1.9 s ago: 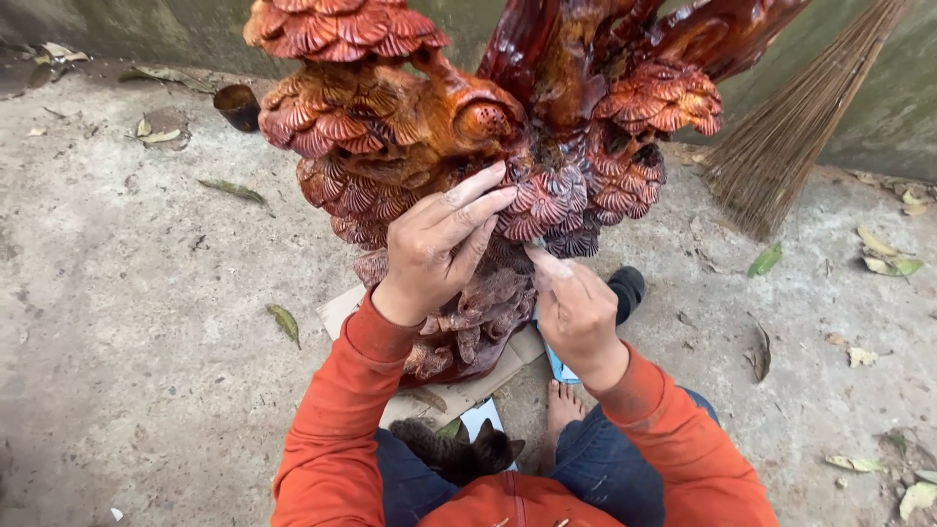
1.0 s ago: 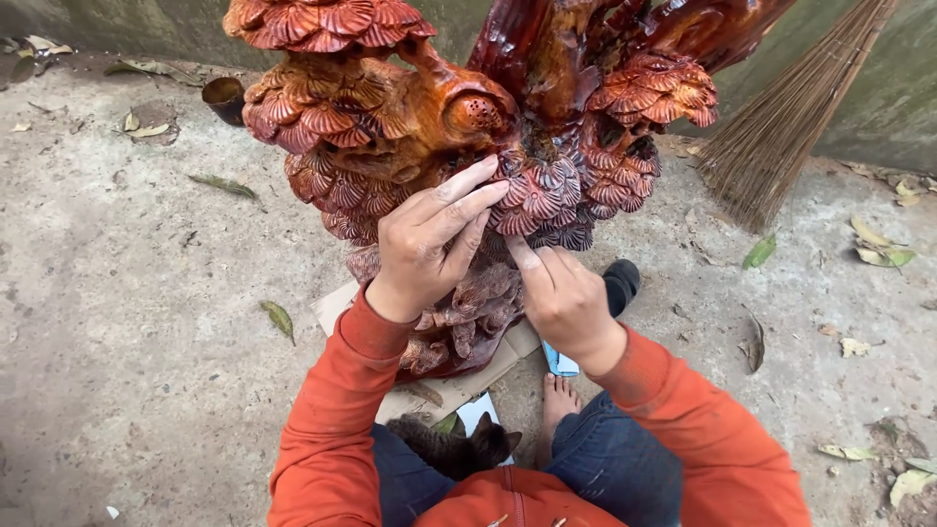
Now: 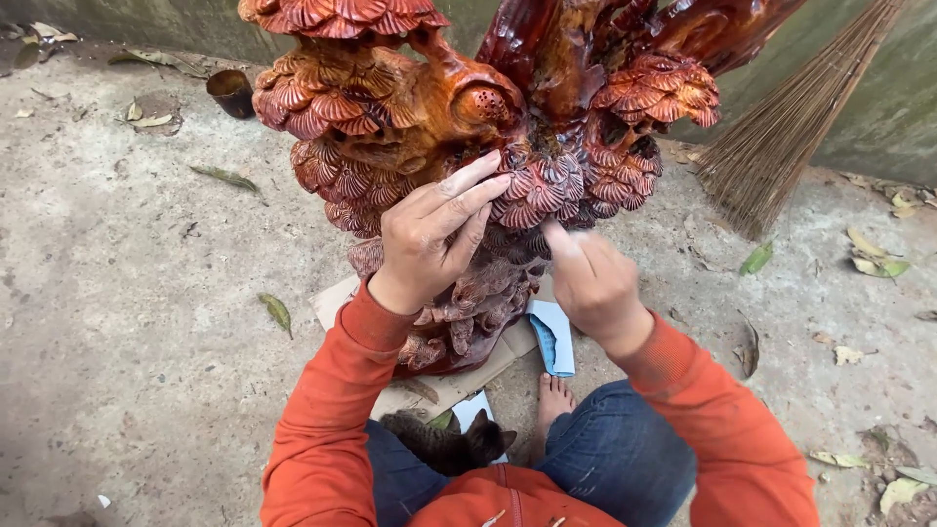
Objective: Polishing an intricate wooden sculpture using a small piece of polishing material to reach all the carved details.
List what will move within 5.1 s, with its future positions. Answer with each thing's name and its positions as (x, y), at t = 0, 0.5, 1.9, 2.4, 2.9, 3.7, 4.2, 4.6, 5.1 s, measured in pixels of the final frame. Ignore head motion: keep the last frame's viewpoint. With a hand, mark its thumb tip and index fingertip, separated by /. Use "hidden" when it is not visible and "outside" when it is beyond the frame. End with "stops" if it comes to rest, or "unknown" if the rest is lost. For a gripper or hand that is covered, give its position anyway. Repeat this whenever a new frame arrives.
left hand: (487, 201)/(511, 183) (487, 202)/(511, 182) (491, 259)/(505, 255) (497, 223)/(506, 218) (474, 220)/(480, 211) (464, 212)/(470, 212) (494, 215)/(497, 211) (495, 211)/(489, 215) (495, 227)/(493, 216)
right hand: (562, 241)/(546, 217) (546, 247)/(523, 225) (511, 266)/(503, 255) (543, 261)/(535, 242) (545, 254)/(535, 238) (532, 256)/(525, 244) (532, 260)/(522, 248) (531, 265)/(523, 255) (529, 269)/(519, 258)

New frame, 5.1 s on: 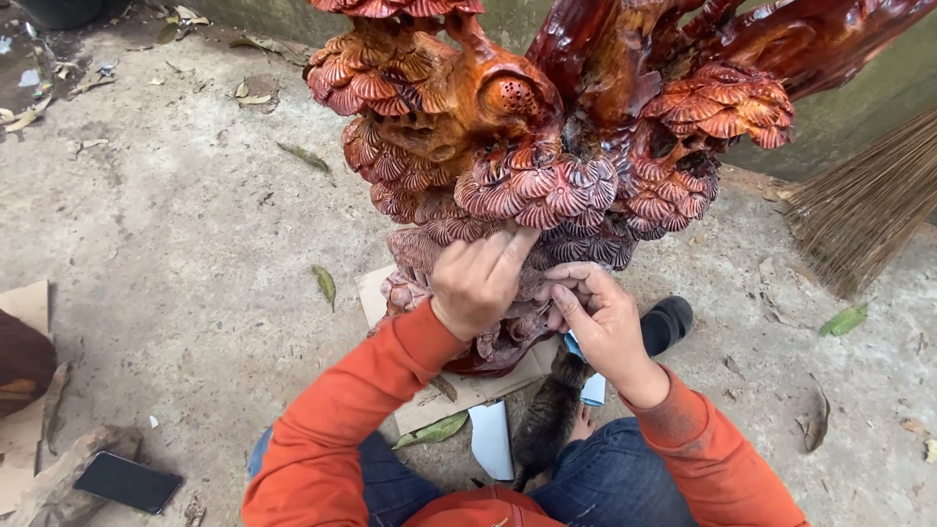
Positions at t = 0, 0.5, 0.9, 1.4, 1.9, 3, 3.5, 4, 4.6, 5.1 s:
small folded blue-gray sandpaper piece: hidden hidden hidden (539, 281) (562, 256) hidden hidden hidden hidden (561, 243)
left hand: (526, 239)/(527, 228) (544, 228)/(539, 227) (533, 240)/(542, 226) (549, 293)/(553, 282) (516, 258)/(526, 246) (508, 221)/(520, 205) stops
right hand: (557, 287)/(550, 275) (552, 288)/(544, 272) (569, 286)/(559, 273) (562, 293)/(550, 284) (575, 268)/(562, 258) (563, 234)/(551, 225) (562, 231)/(549, 230) (553, 246)/(545, 236) (557, 245)/(541, 226) (569, 258)/(564, 239)

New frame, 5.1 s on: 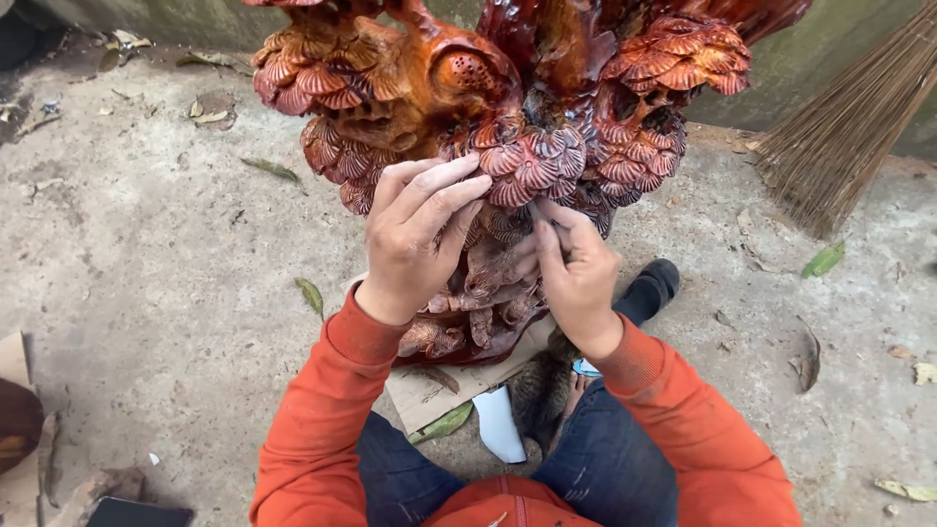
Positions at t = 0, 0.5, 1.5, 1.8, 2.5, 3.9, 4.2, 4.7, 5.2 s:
small folded blue-gray sandpaper piece: (534, 214) hidden hidden hidden (508, 229) (465, 232) (477, 232) stops
left hand: (480, 192)/(491, 179) (470, 191)/(486, 184) (475, 191)/(491, 184) (476, 193)/(489, 189) (465, 192)/(477, 185) (477, 211)/(470, 221) (484, 205)/(473, 228) (485, 201)/(493, 239) (479, 201)/(479, 239)
right hand: (544, 228)/(538, 209) (513, 212)/(522, 221) (529, 239)/(510, 225) (544, 233)/(550, 241) (532, 260)/(516, 226) (516, 295)/(500, 266) (514, 301)/(500, 280) (519, 299)/(506, 291) (523, 304)/(509, 303)

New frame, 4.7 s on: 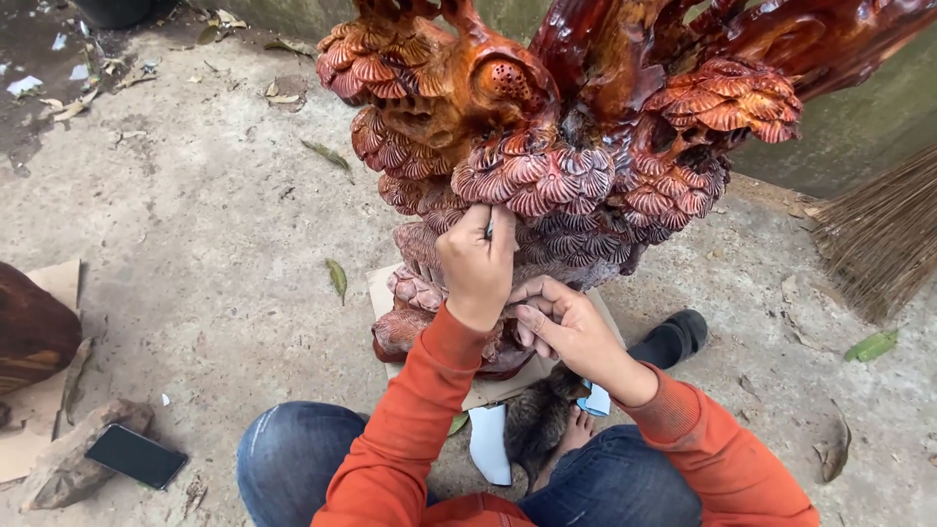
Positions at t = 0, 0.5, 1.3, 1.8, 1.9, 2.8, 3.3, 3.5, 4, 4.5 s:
small folded blue-gray sandpaper piece: (489, 231) (490, 229) (488, 224) (484, 225) (508, 214) (491, 237) (476, 204) (501, 211) (495, 215) (438, 174)
left hand: (506, 204)/(507, 242) (501, 204)/(495, 241) (505, 202)/(500, 243) (503, 204)/(496, 244) (506, 222)/(502, 271) (507, 211)/(499, 251) (478, 209)/(484, 251) (492, 218)/(512, 220) (485, 221)/(485, 213) (429, 184)/(427, 183)

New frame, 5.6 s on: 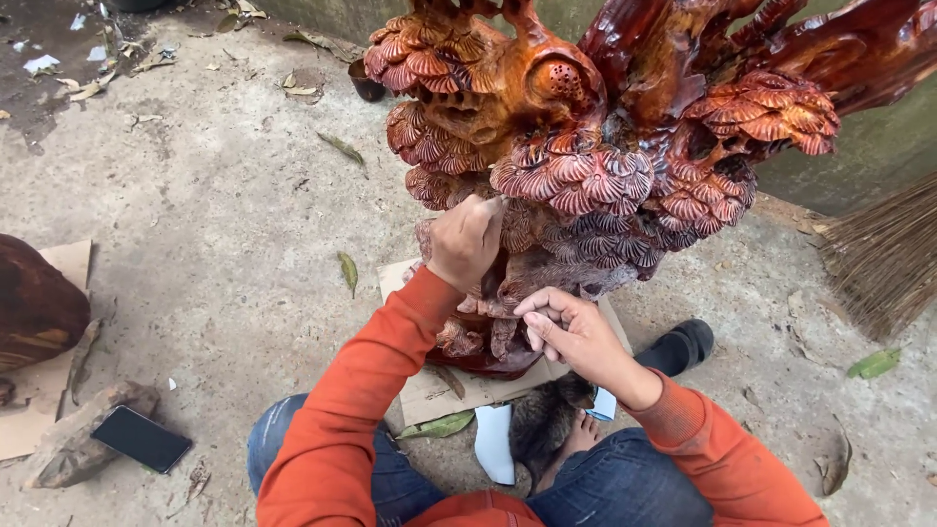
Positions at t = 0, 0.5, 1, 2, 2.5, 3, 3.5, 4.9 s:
small folded blue-gray sandpaper piece: hidden hidden hidden (513, 211) (520, 210) (511, 209) (501, 208) (553, 256)
left hand: (503, 203)/(498, 204) (541, 213)/(528, 210) (537, 217)/(534, 219) (507, 215)/(502, 220) (515, 213)/(509, 211) (514, 200)/(503, 206) (483, 218)/(482, 216) (544, 259)/(523, 290)
right hand: (531, 315)/(518, 311) (531, 314)/(521, 313) (530, 316)/(519, 314) (539, 312)/(526, 309) (536, 312)/(524, 308) (537, 312)/(527, 309) (530, 314)/(519, 312) (574, 291)/(568, 273)

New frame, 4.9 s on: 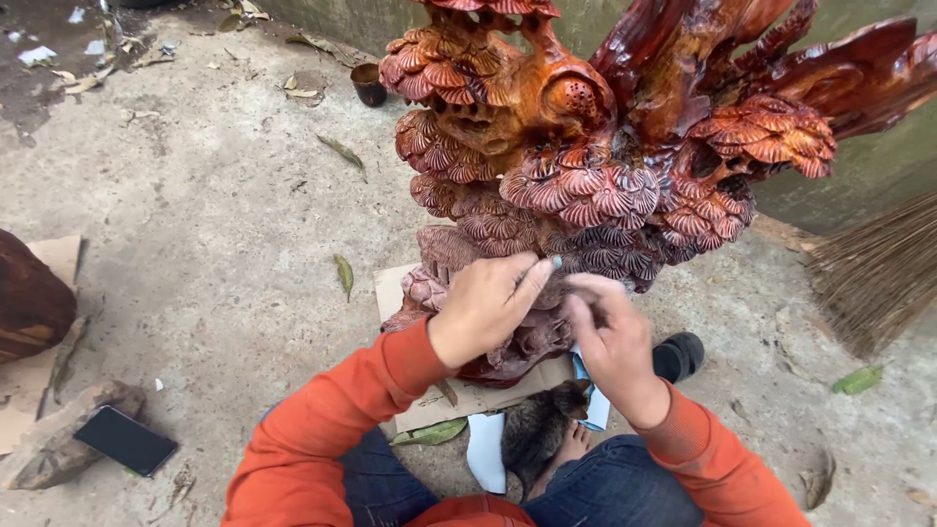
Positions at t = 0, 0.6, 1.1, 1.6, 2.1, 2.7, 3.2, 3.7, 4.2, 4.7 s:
small folded blue-gray sandpaper piece: (555, 262) (544, 199) (525, 164) (535, 186) (529, 169) (530, 181) (525, 214) (512, 200) (512, 194) (513, 181)
left hand: (546, 265)/(525, 295) (481, 137)/(475, 162) (508, 135)/(496, 153) (506, 129)/(491, 157) (502, 129)/(495, 157) (503, 132)/(492, 153) (513, 223)/(519, 226) (508, 198)/(509, 204) (509, 192)/(508, 201) (510, 188)/(509, 198)
right hand: (574, 297)/(569, 279) (552, 227)/(548, 212) (539, 190)/(537, 159) (554, 220)/(542, 182) (538, 193)/(535, 162) (549, 216)/(536, 177) (523, 248)/(536, 229) (628, 169)/(650, 137) (595, 153)/(607, 134) (592, 161)/(600, 142)

